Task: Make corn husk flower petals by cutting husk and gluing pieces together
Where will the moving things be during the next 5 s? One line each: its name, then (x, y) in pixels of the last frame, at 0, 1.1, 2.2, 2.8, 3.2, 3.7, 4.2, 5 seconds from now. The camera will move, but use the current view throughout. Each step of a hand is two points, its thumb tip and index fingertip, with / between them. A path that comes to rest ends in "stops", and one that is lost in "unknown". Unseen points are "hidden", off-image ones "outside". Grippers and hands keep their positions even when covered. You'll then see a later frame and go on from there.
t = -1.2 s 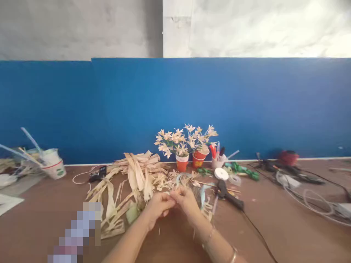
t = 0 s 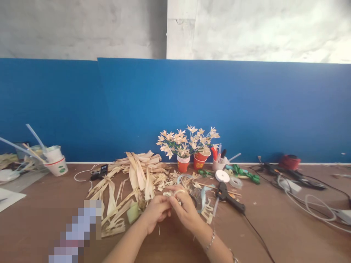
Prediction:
small corn husk petal piece: (168, 194) (169, 193) (170, 194) (178, 190) (172, 193) (173, 193) (168, 193) (169, 193)
left hand: (175, 201)/(173, 209) (168, 195)/(171, 197) (166, 190)/(162, 199) (158, 191)/(160, 186) (169, 196)/(173, 197) (168, 196)/(170, 200) (165, 189)/(169, 195) (172, 196)/(171, 184)
right hand: (171, 198)/(170, 205) (169, 196)/(171, 199) (172, 198)/(170, 193) (175, 191)/(176, 196) (173, 193)/(174, 198) (176, 189)/(177, 194) (170, 195)/(174, 201) (172, 193)/(173, 200)

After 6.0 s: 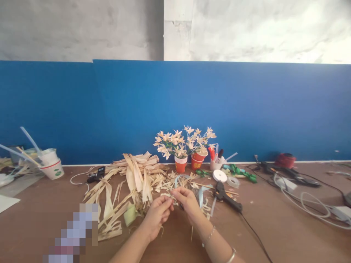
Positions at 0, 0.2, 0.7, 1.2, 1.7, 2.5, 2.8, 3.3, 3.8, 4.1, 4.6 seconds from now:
black hot glue gun: (224, 194) (224, 194) (224, 194) (224, 194) (223, 190) (189, 189) (187, 187) (176, 190) (222, 186) (199, 181) (190, 184)
white ribbon spool: (220, 175) (220, 175) (220, 175) (220, 175) (220, 175) (174, 189) (171, 203) (168, 196) (214, 190) (217, 191) (217, 191)
small corn husk petal piece: (169, 196) (171, 195) (169, 195) (170, 197) (169, 197) (168, 189) (169, 189) (160, 194) (171, 193) (177, 197) (179, 204)
left hand: (173, 198)/(171, 204) (173, 198)/(171, 202) (173, 198)/(171, 204) (173, 200)/(171, 204) (171, 195)/(170, 199) (171, 194)/(171, 193) (170, 190)/(167, 189) (161, 191)/(159, 194) (173, 191)/(173, 197) (179, 198)/(177, 204) (181, 203)/(178, 209)
right hand: (172, 192)/(173, 197) (172, 191)/(174, 198) (171, 192)/(173, 200) (183, 181)/(183, 189) (231, 199)/(229, 192) (185, 198)/(187, 195) (183, 200)/(185, 191) (171, 202)/(177, 192) (216, 193)/(223, 188) (186, 189)/(186, 187) (180, 193)/(185, 193)

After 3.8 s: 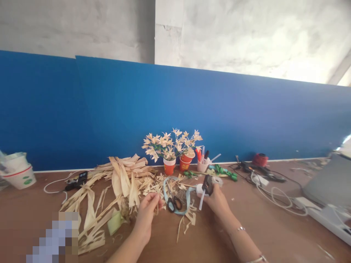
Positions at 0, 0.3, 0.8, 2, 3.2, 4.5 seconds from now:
black hot glue gun: (208, 186) (186, 183) (178, 186) (177, 187) (180, 185) (169, 201)
small corn husk petal piece: (160, 196) (165, 199) (167, 206) (166, 203) (164, 202) (155, 195)
left hand: (161, 194)/(161, 200) (167, 200)/(165, 207) (169, 205)/(166, 212) (167, 205)/(169, 212) (163, 202)/(164, 205) (154, 195)/(155, 198)
right hand: (202, 193)/(209, 187) (174, 191)/(174, 189) (168, 195)/(173, 194) (165, 197)/(167, 199) (169, 190)/(173, 192) (166, 206)/(167, 208)

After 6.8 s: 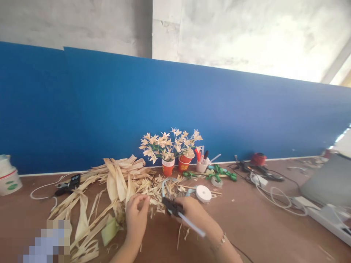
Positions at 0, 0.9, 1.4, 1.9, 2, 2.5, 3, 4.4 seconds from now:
black hot glue gun: (173, 207) (205, 194) (206, 191) (212, 191) (215, 190) (215, 185) (201, 190) (210, 197)
white ribbon spool: (203, 193) (203, 193) (197, 186) (205, 186) (207, 185) (208, 178) (192, 180) (170, 195)
small corn husk petal piece: (150, 197) (148, 196) (144, 194) (144, 194) (145, 195) (145, 195) (156, 198) (160, 201)
left hand: (149, 197)/(149, 200) (148, 196)/(147, 198) (144, 194)/(143, 195) (145, 195)/(144, 196) (145, 195)/(144, 196) (145, 196)/(144, 196) (159, 199)/(158, 202) (158, 202)/(156, 204)
right hand: (175, 215)/(176, 213) (211, 204)/(210, 193) (213, 200)/(210, 187) (217, 199)/(214, 191) (218, 200)/(215, 191) (216, 195)/(214, 189) (193, 192)/(194, 183) (177, 189)/(175, 188)

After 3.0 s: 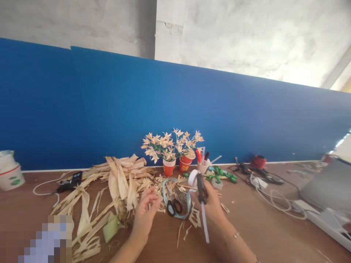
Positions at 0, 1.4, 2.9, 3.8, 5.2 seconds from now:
black hot glue gun: (201, 190) (210, 197) stops
white ribbon spool: (194, 179) (172, 194) (186, 176) stops
left hand: (160, 198)/(159, 201) (159, 200)/(157, 202) (151, 197)/(151, 200) (150, 200)/(151, 202) (154, 198)/(153, 196)
right hand: (193, 192)/(195, 184) (178, 189)/(176, 187) (154, 193)/(155, 195) (157, 195)/(154, 195) (157, 190)/(155, 191)

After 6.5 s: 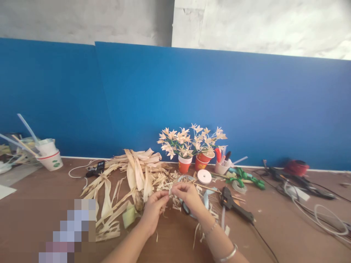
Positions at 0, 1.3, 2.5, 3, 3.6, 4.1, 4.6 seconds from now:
right hand: (171, 190)/(173, 194) (174, 189)/(178, 195) (171, 191)/(172, 194) (171, 190)/(174, 196) (173, 190)/(175, 194) (202, 177)/(201, 180) (238, 207)/(235, 199)

